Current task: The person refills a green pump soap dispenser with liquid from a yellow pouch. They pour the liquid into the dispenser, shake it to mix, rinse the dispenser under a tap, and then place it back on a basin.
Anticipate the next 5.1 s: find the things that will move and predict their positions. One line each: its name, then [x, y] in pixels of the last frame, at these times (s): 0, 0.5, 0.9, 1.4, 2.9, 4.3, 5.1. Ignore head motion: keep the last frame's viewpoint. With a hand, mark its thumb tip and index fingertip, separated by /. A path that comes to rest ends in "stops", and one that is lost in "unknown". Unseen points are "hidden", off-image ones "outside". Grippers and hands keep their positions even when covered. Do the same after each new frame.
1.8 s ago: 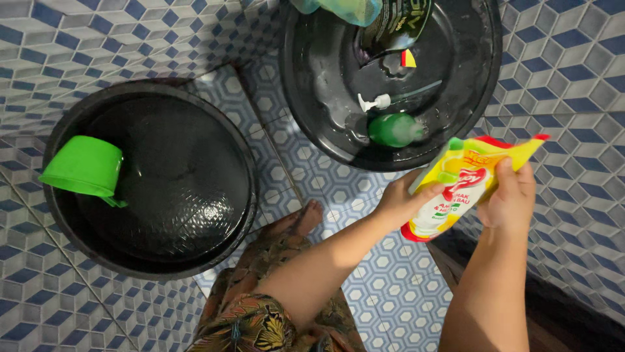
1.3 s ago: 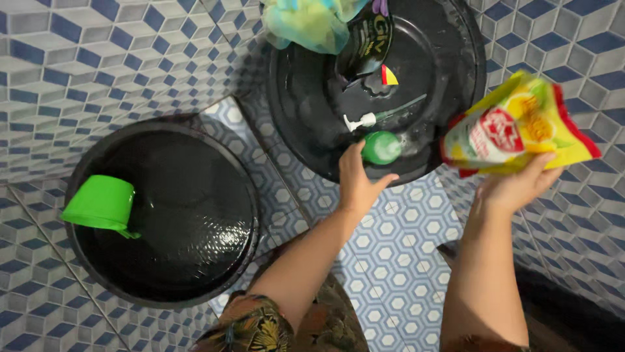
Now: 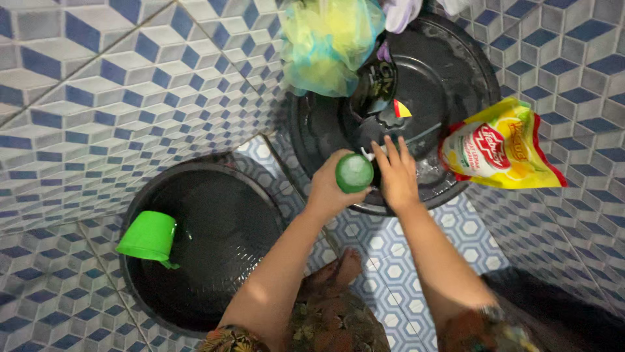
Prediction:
green soap dispenser bottle: [354, 173] [351, 193] outside hidden hidden hidden hidden
white dispenser pump with tube: [369, 154] [507, 136] hidden hidden hidden hidden hidden
left hand: [368, 191]/[352, 156] [371, 244]/[351, 167] outside unknown
right hand: [389, 170]/[377, 147] [483, 143]/[514, 125] unknown

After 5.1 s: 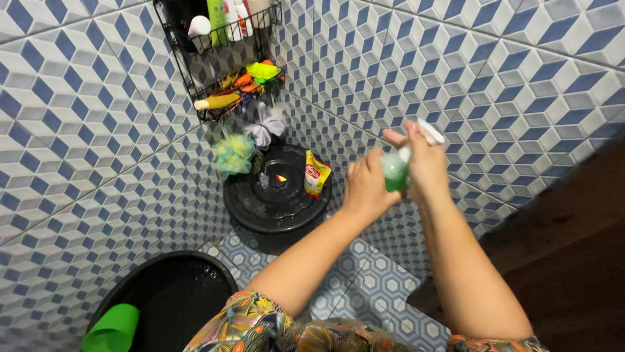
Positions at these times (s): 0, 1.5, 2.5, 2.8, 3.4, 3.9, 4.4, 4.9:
green soap dispenser bottle: [394, 172] [305, 228] outside outside outside outside outside outside
white dispenser pump with tube: [420, 140] [282, 139] outside hidden outside outside outside outside
left hand: [403, 188]/[381, 151] [305, 249]/[292, 206] outside outside outside outside outside outside
right hand: [411, 132]/[400, 129] [268, 154]/[261, 161] outside unknown

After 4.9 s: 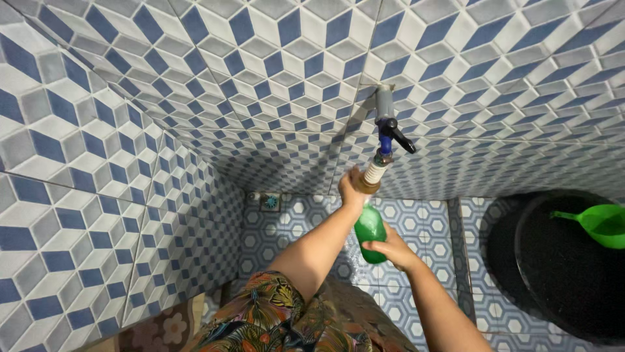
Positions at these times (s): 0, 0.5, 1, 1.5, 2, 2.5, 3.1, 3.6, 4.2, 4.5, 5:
green soap dispenser bottle: [371, 234] [367, 222] [350, 201] [354, 196] [367, 212] [366, 225] [359, 205] [367, 212] [398, 244] [522, 310] outside
white dispenser pump with tube: [341, 172] [341, 165] [342, 157] [327, 163] [347, 175] [341, 172] [333, 169] [351, 166] [367, 200] [443, 254] outside
black tap handle: [399, 137] [399, 137] [399, 137] [399, 137] [399, 137] [399, 137] [399, 137] [398, 133] [401, 124] stops
left hand: [359, 164]/[367, 172] [369, 178]/[376, 177] [345, 166]/[349, 173] [341, 169]/[340, 169] [370, 188]/[368, 183] [383, 186]/[377, 191] [348, 176]/[350, 180] [363, 179]/[364, 181] [382, 207]/[392, 215] [503, 264]/[527, 284] [608, 349]/[601, 346]
right hand: [366, 244]/[363, 221] [366, 218]/[366, 207] [361, 190]/[350, 187] [370, 194]/[360, 189] [378, 206]/[364, 209] [370, 223]/[355, 227] [381, 177]/[377, 173] [410, 142]/[409, 132] [470, 233]/[460, 224] [501, 308]/[568, 307] outside

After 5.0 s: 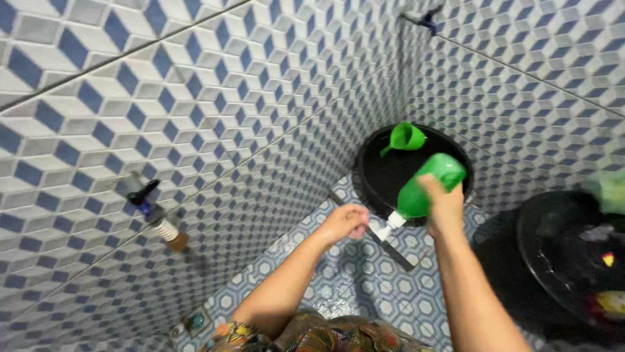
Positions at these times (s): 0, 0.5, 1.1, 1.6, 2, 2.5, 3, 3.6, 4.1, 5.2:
green soap dispenser bottle: [429, 186] [484, 189] [585, 184] [564, 163] [560, 162] [601, 149] [592, 146] [552, 132] [617, 156] outside
white dispenser pump with tube: [392, 224] [467, 241] outside outside [533, 147] outside [588, 118] [504, 130] hidden outside
left hand: [364, 216]/[368, 217] [481, 197]/[481, 185] [515, 148]/[514, 191] [504, 167]/[508, 184] [501, 159]/[506, 177] [521, 141]/[535, 160] [586, 129]/[585, 127] [540, 120]/[550, 122] outside [539, 166]/[537, 176]
right hand: [423, 175]/[433, 165] [517, 202]/[509, 183] [559, 193]/[593, 156] [570, 151]/[570, 152] [566, 153]/[584, 150] [596, 139]/[610, 134] [573, 158]/outside outside outside outside

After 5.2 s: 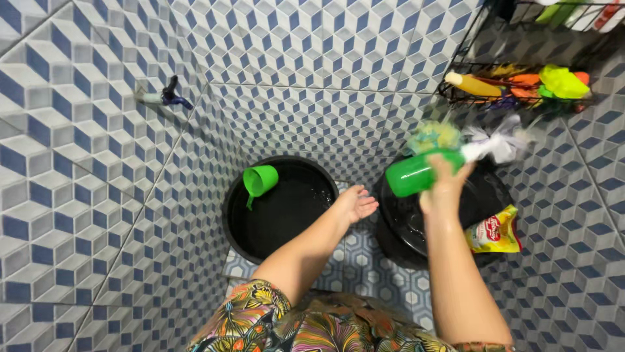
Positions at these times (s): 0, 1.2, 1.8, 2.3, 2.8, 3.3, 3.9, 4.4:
green soap dispenser bottle: [423, 172] [406, 187] [436, 174] [441, 176] [419, 186] [469, 178] [456, 204] [485, 181]
white dispenser pump with tube: [476, 151] [460, 169] [484, 172] [483, 172] [481, 172] [475, 168] [469, 163] [500, 158]
left hand: [363, 184]/[369, 191] [379, 168]/[398, 199] [359, 183]/[372, 188] [383, 187]/[393, 191] [393, 169]/[408, 176] [389, 166]/[412, 184] [467, 166]/[473, 157] [503, 162]/[502, 157]
right hand: [433, 161]/[460, 146] [461, 171]/[433, 166] [477, 169]/[468, 163] [456, 173]/[450, 164] [462, 168]/[454, 167] [480, 160]/[462, 158] [455, 199]/[472, 173] [513, 154]/[512, 144]

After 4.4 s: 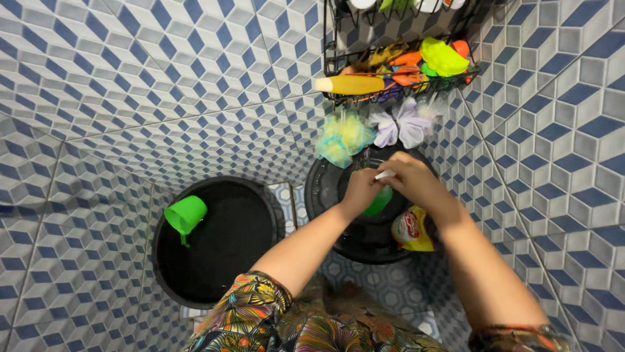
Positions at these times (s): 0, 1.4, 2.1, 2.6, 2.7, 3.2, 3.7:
yellow refill pouch: [414, 229] [414, 229] [414, 229] [413, 224] [411, 222] [413, 257] outside
green soap dispenser bottle: [378, 199] [396, 179] stops
white dispenser pump with tube: [385, 175] [403, 167] stops
black refill pouch: [369, 161] [365, 157] [362, 183] [375, 196] [376, 196] [374, 219] [378, 347]
left hand: [387, 181]/[386, 174] [367, 175]/[357, 174] [352, 183]/[345, 189] [367, 193]/[363, 195] [370, 192]/[367, 194] [368, 206]/[362, 206] [378, 323]/[373, 320]
right hand: [385, 181]/[382, 171] [368, 192]/[369, 186] [383, 214]/[382, 209] [420, 217]/[433, 226] [416, 221]/[425, 229] [422, 252]/[421, 265] outside

